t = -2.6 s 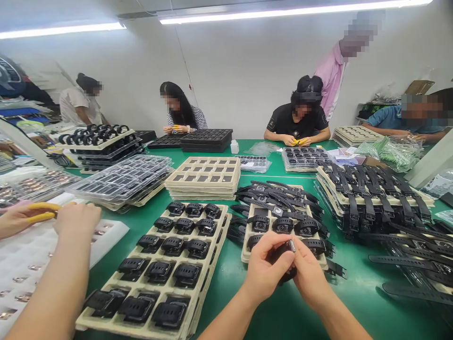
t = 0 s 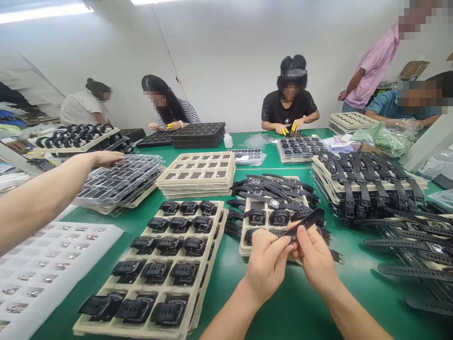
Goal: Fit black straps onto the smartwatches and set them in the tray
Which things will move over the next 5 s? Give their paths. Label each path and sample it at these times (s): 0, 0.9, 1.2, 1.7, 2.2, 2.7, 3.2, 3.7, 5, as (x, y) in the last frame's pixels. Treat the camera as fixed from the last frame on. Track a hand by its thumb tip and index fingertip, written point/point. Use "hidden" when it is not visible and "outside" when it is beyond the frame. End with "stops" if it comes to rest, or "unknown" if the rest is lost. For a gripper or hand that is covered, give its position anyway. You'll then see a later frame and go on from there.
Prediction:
black smartwatch with strap: (294, 241) (283, 252) (298, 246) (292, 244) (293, 252) (288, 246) (292, 244) (293, 249) (287, 246)
left hand: (285, 247)/(294, 240) (267, 236)/(277, 226) (288, 245)/(286, 236) (287, 240)/(284, 227) (291, 250)/(291, 237) (288, 248)/(286, 233) (294, 254)/(291, 244) (292, 256)/(289, 240) (289, 243)/(285, 232)
right hand: (299, 227)/(286, 231) (280, 242)/(276, 238) (298, 230)/(294, 230) (292, 232)/(288, 231) (296, 238)/(290, 243) (294, 240)/(283, 226) (301, 248)/(292, 230) (303, 239)/(294, 245) (295, 237)/(283, 231)

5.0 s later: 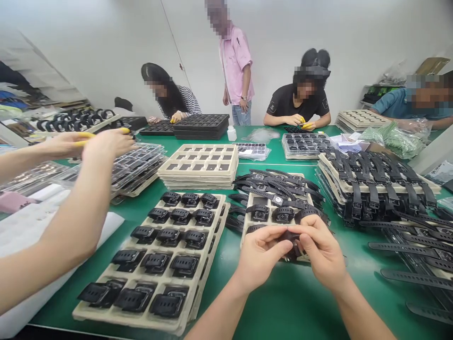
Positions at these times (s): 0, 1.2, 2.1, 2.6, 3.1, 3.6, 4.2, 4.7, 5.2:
black smartwatch with strap: (293, 246) (290, 245) (298, 249) (305, 254) (299, 205) (257, 198) stops
black smartwatch with strap: (278, 200) (278, 200) (278, 200) (278, 200) (278, 200) (278, 198) (279, 195) (319, 237) (285, 245)
left hand: (295, 243)/(291, 231) (293, 244)/(292, 230) (287, 242)/(292, 241) (288, 249)/(292, 252) (275, 249)/(286, 246) (282, 251)/(291, 254) (279, 239)/(288, 242) (284, 217)/(300, 212) (279, 222)/(281, 210)
right hand: (301, 236)/(289, 229) (296, 237)/(288, 234) (290, 235)/(281, 228) (289, 242)/(289, 242) (281, 203)/(278, 200) (251, 202)/(247, 202) (295, 186)/(294, 186) (323, 194)/(326, 192) unknown

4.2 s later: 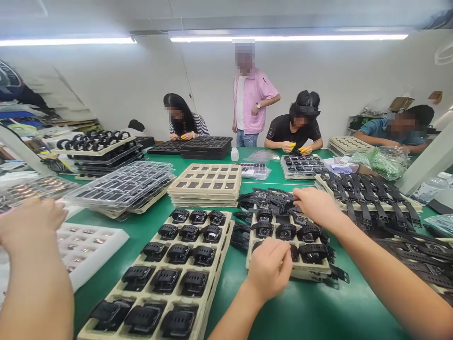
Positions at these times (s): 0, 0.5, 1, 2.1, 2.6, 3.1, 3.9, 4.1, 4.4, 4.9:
black smartwatch with strap: (282, 212) (321, 243) (293, 253) (304, 257) (307, 256) (300, 256) (295, 260) (296, 261) (298, 263) (309, 290)
left hand: (286, 252)/(294, 254) (292, 227)/(304, 225) (288, 231)/(288, 223) (303, 262)/(303, 253) (299, 263)/(300, 257) (286, 233)/(292, 232) (293, 248)/(300, 243) (295, 247)/(299, 240) (303, 254)/(306, 247) (315, 261)/(328, 288)
right hand: (297, 203)/(296, 203) (321, 208)/(323, 206) unknown

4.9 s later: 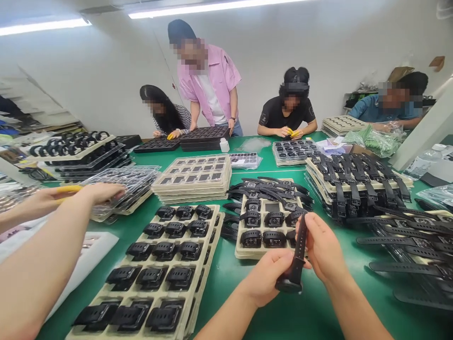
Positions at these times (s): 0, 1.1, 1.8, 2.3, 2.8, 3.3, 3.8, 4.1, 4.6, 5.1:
black smartwatch with strap: (291, 279) (285, 241) (270, 251) (282, 253) (287, 251) (283, 248) (285, 248) (286, 245) (282, 248) (285, 248)
left hand: (295, 250)/(310, 274) (279, 253)/(287, 239) (262, 235)/(270, 239) (276, 245)/(281, 238) (279, 252)/(281, 238) (284, 249)/(280, 236) (285, 255)/(281, 239) (283, 257)/(280, 239) (284, 252)/(279, 239) (286, 255)/(283, 242)
right hand: (304, 214)/(299, 225) (287, 231)/(280, 233) (275, 252)/(264, 232) (275, 250)/(272, 244) (291, 236)/(286, 233) (286, 239)/(280, 235) stops

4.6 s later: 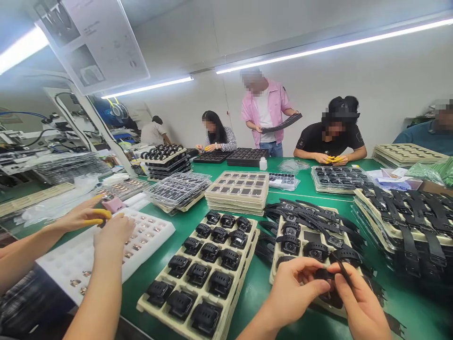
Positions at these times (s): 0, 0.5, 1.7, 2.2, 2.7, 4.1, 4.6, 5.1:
black smartwatch with strap: (330, 283) (335, 285) (333, 288) (340, 288) (333, 286) (333, 283) (342, 282) (335, 280)
left hand: (336, 290)/(328, 272) (337, 293)/(331, 278) (330, 288)/(330, 274) (335, 292)/(330, 270) (331, 285)/(330, 270) (330, 284)/(330, 267) (341, 299)/(333, 267) (337, 287)/(338, 270)

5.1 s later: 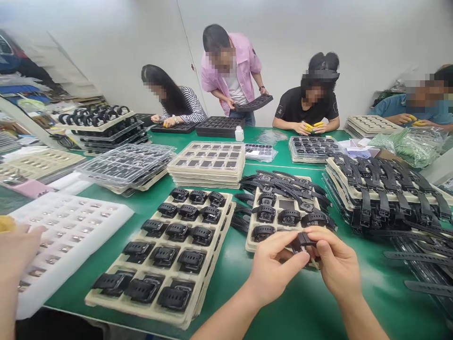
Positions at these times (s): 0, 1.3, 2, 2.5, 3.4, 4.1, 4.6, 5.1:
black smartwatch with strap: (305, 246) (307, 249) (313, 255) (318, 205) (286, 203) stops
black smartwatch with strap: (306, 205) (306, 205) (306, 205) (306, 205) (305, 206) (306, 176) (310, 287) (282, 260)
left hand: (307, 254)/(308, 237) (303, 248)/(307, 237) (296, 254)/(302, 250) (287, 249)/(298, 245) (294, 255)/(304, 259) (288, 245)/(299, 245) (293, 244)/(314, 267) (278, 225)/(283, 228)
right hand: (314, 241)/(306, 240) (300, 246)/(296, 231) (301, 244)/(302, 235) (308, 204)/(307, 200) (307, 208)/(316, 208) (330, 169)/(318, 171) (325, 247)/(312, 254) (316, 265)/(298, 251)

